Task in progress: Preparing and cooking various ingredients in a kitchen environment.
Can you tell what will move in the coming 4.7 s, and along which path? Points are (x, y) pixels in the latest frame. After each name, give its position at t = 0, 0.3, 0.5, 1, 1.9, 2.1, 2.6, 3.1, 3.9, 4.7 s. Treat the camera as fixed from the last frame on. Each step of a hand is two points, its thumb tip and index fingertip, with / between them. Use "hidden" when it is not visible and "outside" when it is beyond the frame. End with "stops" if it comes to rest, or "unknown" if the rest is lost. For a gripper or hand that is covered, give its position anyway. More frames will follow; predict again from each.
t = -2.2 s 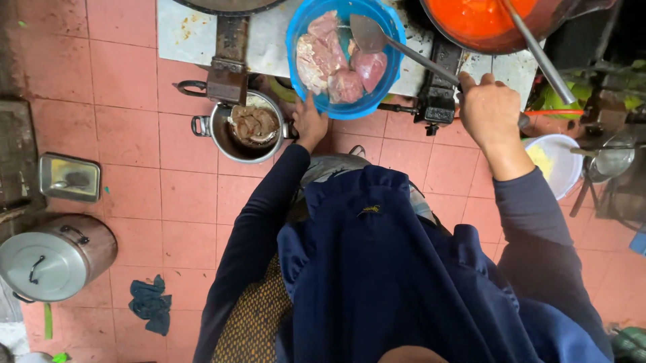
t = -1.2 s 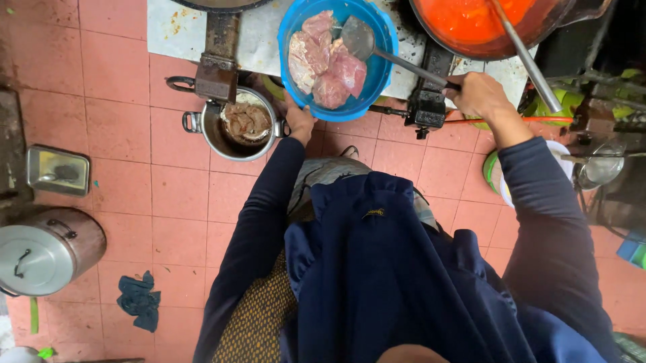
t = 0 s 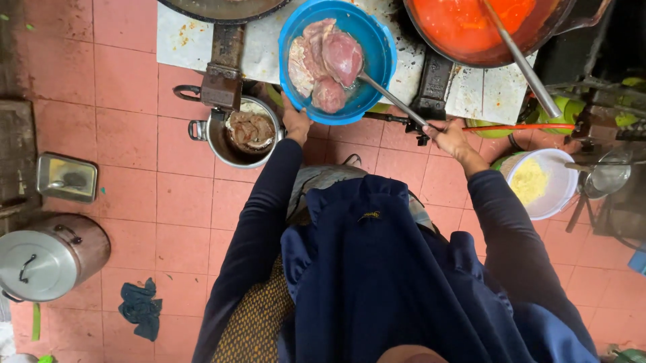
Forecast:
blue plastic bowl: (337, 61) (335, 64) (334, 60) (334, 61) (335, 60) (335, 60) (330, 64) (324, 108) (324, 137) (375, 126)
metal spatula with dark handle: (386, 94) (386, 97) (385, 95) outside outside outside outside outside outside outside
piece of raw chicken: (342, 55) (348, 53) (346, 46) outside outside stops
long steel sauce ladle: (515, 50) (515, 50) (515, 50) (515, 50) (515, 50) (515, 50) (515, 50) (515, 50) (515, 50) (519, 5)
left hand: (305, 110)/(281, 92) (302, 111)/(279, 91) (301, 110)/(277, 92) (302, 99)/(276, 81) (304, 101)/(276, 80) (304, 104)/(275, 87) (314, 110)/(309, 107) (308, 156)/(302, 148) (287, 173)/(290, 158) (327, 161)/(327, 148)
right hand: (424, 128)/(423, 125) (423, 141)/(419, 139) (429, 144)/(424, 140) (356, 43)/(356, 45) outside outside (359, 43)/(355, 3) (334, 25)/outside (328, 43)/(331, 9) (520, 65)/(531, 43)

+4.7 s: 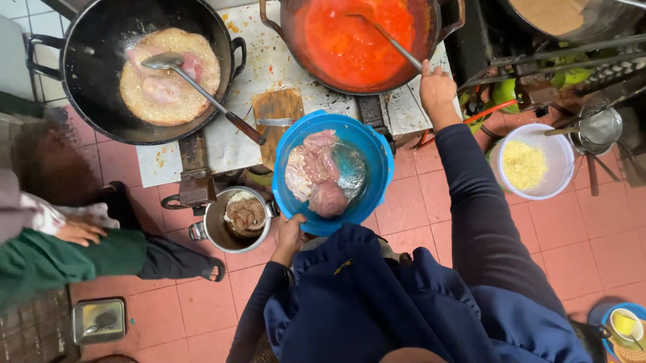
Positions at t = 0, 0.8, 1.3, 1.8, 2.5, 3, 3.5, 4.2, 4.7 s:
long steel sauce ladle: (392, 42) (384, 83) (397, 50) (430, 32) outside outside (416, 21) (419, 74) (387, 52)
left hand: (304, 218)/(299, 207) (310, 217)/(305, 210) (309, 216)/(304, 207) (296, 216)/(291, 203) (322, 214)/(312, 205) (335, 223)/(321, 216) (335, 222)/(324, 215) (335, 225)/(324, 221) (335, 215)/(324, 212)
right hand: (428, 79)/(427, 60) (407, 104)/(409, 115) (422, 96)/(433, 92) (478, 54)/(485, 50) outside outside (463, 17)/(452, 8) (460, 82)/(457, 74) (426, 86)/(427, 74)

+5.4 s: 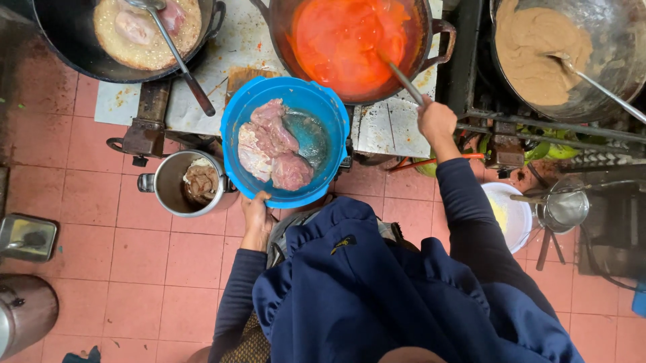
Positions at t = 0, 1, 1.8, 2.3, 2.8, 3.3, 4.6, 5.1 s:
blue plastic bowl: (285, 142) (290, 132) (282, 162) (397, 252) outside outside outside outside
left hand: (268, 193)/(258, 185) (269, 185)/(262, 176) (244, 191)/(244, 174) (326, 225)/(334, 212) (447, 318)/(462, 312) outside outside outside
right hand: (419, 108)/(424, 96) (432, 93)/(425, 80) (348, 174)/(356, 164) (428, 279)/(430, 278) outside outside outside outside

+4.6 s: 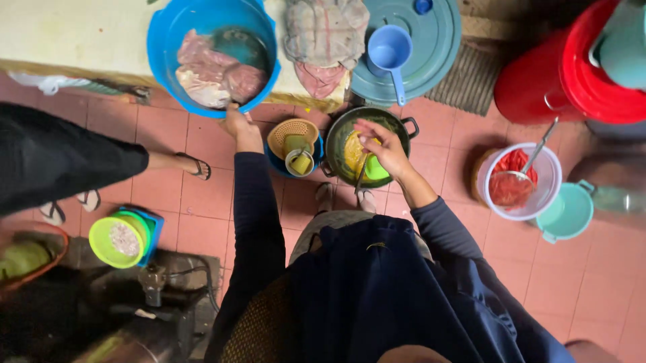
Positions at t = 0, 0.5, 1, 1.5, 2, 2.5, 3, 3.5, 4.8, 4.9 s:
blue plastic bowl: (213, 52) (196, 23) hidden hidden hidden hidden hidden hidden hidden hidden
left hand: (233, 102)/(223, 102) (346, 135)/(330, 117) (523, 317)/(545, 312) outside outside outside outside outside outside outside
right hand: (363, 139)/(359, 121) (408, 174)/(412, 161) (538, 341)/(552, 338) outside outside outside outside outside outside outside

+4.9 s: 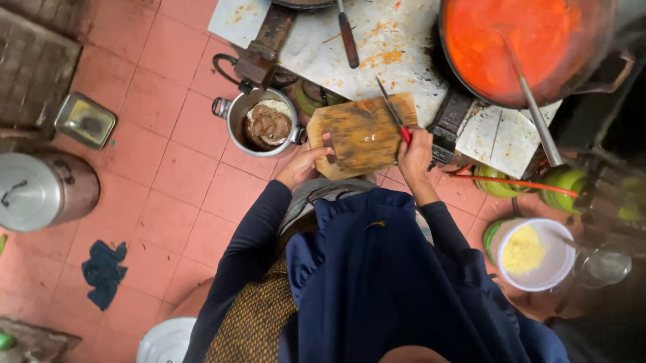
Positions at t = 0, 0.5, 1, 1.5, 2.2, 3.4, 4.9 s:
wooden cutting board: (363, 136) (374, 121) (345, 117) (320, 222) outside outside (325, 108)
knife with red handle: (395, 113) (352, 120) (353, 100) (295, 191) outside outside (307, 127)
left hand: (329, 151)/(333, 136) (331, 149)/(333, 137) (313, 149)/(309, 128) (326, 251)/(319, 241) outside outside (316, 135)/(312, 133)
right hand: (406, 140)/(409, 132) (372, 144)/(375, 130) (380, 114)/(377, 98) (323, 169)/(307, 169) (252, 358)/outside outside (353, 124)/(352, 110)

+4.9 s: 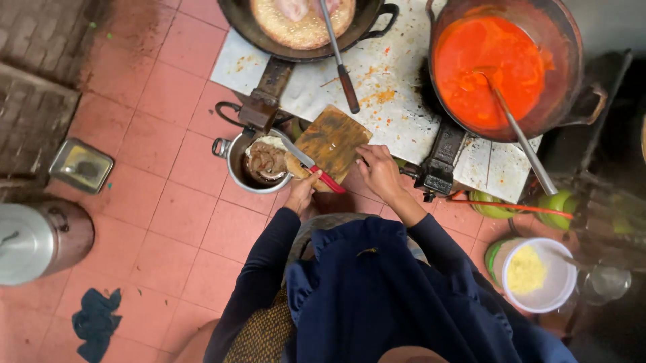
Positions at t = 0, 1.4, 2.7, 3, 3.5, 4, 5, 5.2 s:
long steel sauce ladle: (515, 128) (536, 124) (615, 91) (632, 82) (577, 36) (603, 120) (528, 91) (549, 92)
wooden cutting board: (329, 147) (372, 89) stops
knife with red handle: (312, 165) (358, 114) stops
left hand: (319, 171)/(315, 168) (374, 155)/(370, 145) (419, 152)/(425, 132) (420, 153)/(423, 134) (426, 157)/(429, 139) (421, 157)/(424, 138) (415, 163)/(419, 144) (416, 163)/(421, 145)
right hand: (358, 162)/(356, 150) (529, 171)/(538, 180) outside outside (615, 63)/(613, 50) (644, 123)/(641, 118) (521, 139)/(531, 128) (538, 144)/(551, 132)

